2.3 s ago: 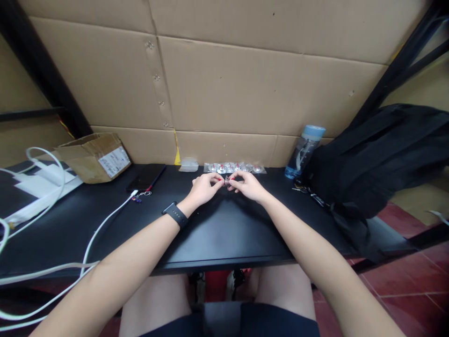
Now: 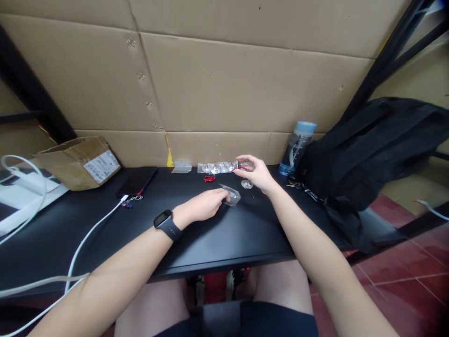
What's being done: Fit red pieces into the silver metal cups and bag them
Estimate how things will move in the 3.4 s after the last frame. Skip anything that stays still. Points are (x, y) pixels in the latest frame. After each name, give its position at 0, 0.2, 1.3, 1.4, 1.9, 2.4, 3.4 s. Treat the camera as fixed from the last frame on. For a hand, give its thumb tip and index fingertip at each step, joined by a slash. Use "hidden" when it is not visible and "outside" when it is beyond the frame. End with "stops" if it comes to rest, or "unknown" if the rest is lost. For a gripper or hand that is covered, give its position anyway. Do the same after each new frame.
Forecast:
silver metal cup with red piece: (240, 167) (239, 168) (245, 190) (245, 191) (238, 191) (232, 190) (233, 184)
left hand: (220, 203)/(232, 204) (219, 201)/(230, 203) (229, 212)/(236, 203) (229, 214)/(236, 205) (230, 218)/(238, 205) unknown
right hand: (234, 172)/(236, 160) (234, 173)/(235, 162) (243, 207)/(241, 195) (242, 206)/(241, 195) (240, 202)/(235, 193) (233, 197)/(230, 189) (233, 188)/(232, 184)

